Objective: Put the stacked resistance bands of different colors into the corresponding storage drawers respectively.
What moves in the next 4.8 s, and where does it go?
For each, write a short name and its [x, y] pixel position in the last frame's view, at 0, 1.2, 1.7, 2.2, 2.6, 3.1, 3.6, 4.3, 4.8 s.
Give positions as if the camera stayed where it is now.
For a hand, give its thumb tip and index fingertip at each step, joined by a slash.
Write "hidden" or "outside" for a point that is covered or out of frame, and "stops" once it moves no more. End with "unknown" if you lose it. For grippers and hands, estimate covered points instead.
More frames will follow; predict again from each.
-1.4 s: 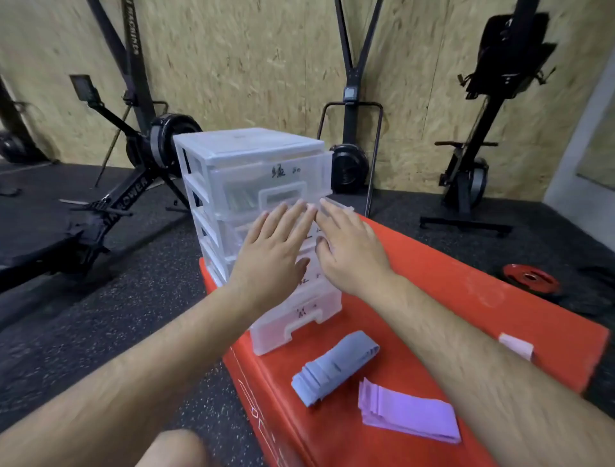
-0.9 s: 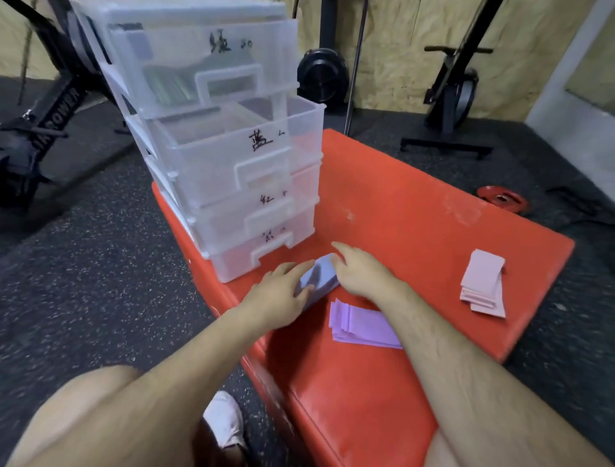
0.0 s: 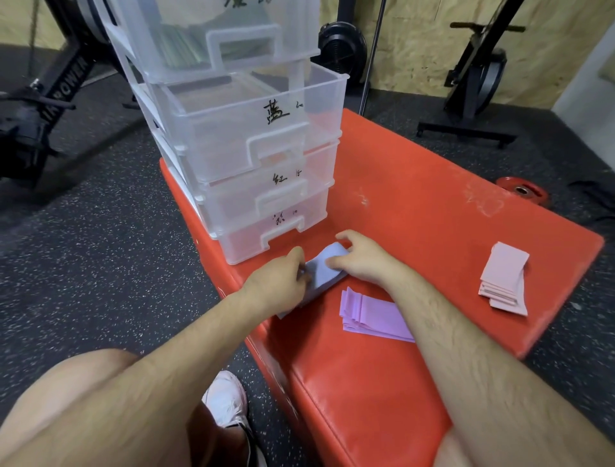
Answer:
stack of blue resistance bands: [320, 272] [268, 4] [260, 81] [247, 127] [238, 116] stops
stack of pink resistance bands: [504, 277] [504, 277] [504, 277] [504, 277] [504, 277] [504, 277] [504, 277] [504, 277] [517, 282]
clear drawer labeled 蓝 (blue): [261, 128] [261, 128] [261, 128] [261, 128] [267, 132] [253, 118] [255, 111] stops
left hand: [305, 274]/[299, 269] [234, 50]/outside [233, 96]/[242, 74] [227, 104]/[244, 108] [214, 168]/[232, 121] [199, 144]/[211, 104] [334, 253]/[356, 210] [493, 298]/[501, 269] [497, 283]/[496, 291]
right hand: [330, 262]/[334, 238] [319, 45]/outside [291, 89]/[282, 72] [279, 83]/[270, 85] [328, 156]/[314, 114] [307, 150]/[289, 100] [391, 248]/[373, 202] [520, 288]/[519, 274] [496, 280]/[501, 279]

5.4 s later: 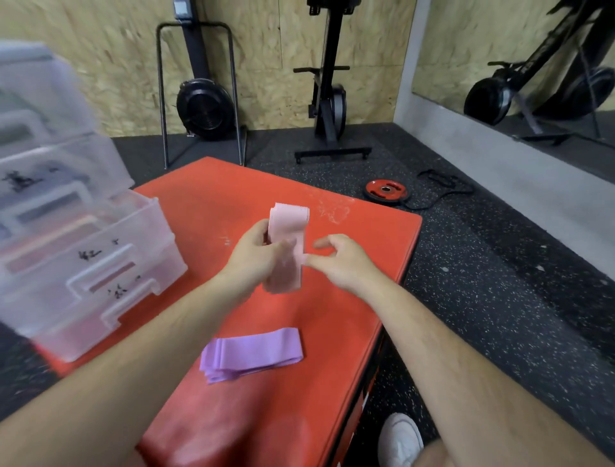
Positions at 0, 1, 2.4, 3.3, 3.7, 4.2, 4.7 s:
stack of pink resistance bands: [286, 246] [119, 254] outside stops
stack of purple resistance bands: [252, 352] [252, 352] [252, 352] [252, 352] [273, 348] [264, 347] [183, 316]
clear drawer labeled 红 (red): [88, 262] [88, 262] [93, 260] [65, 249] stops
left hand: [292, 240]/[290, 233] [102, 270]/[89, 244] [41, 266]/[53, 251] [133, 296]/[130, 243] [250, 358]/[258, 320] [251, 362]/[254, 317] [145, 344]/[156, 329]
right hand: [301, 259]/[311, 248] [175, 254]/[162, 231] [142, 224]/[130, 217] [158, 278]/[142, 245] [276, 336]/[269, 317] [278, 337]/[264, 318] [213, 297]/[196, 290]

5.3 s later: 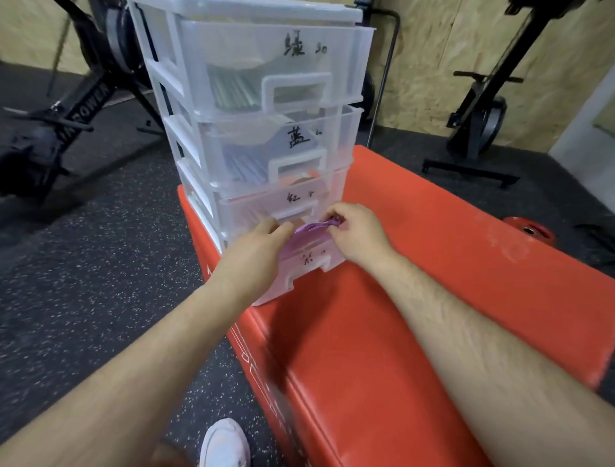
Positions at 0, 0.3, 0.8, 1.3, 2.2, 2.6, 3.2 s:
stack of purple resistance bands: [307, 236] [280, 243] stops
clear drawer labeled 蓝 (blue): [286, 151] [286, 151] [286, 151] [286, 151] [286, 151] [287, 149] [282, 128]
clear drawer labeled 红 (red): [286, 205] [286, 205] [286, 205] [286, 205] [277, 199] [297, 187] [297, 187]
clear drawer labeled 紫 (purple): [303, 265] [303, 265] [297, 264] [272, 240] [224, 246] stops
left hand: [267, 250]/[286, 233] [269, 252]/[278, 248] [249, 267]/[223, 259] [235, 261]/[213, 231] [231, 205]/[217, 193] [235, 169]/[200, 146] [205, 116]/[171, 73]
right hand: [336, 230]/[322, 226] [330, 232]/[318, 222] [261, 305]/[257, 280] [246, 294]/[242, 257] [246, 271]/[238, 220] [250, 237]/[243, 178] [252, 173]/[236, 97]

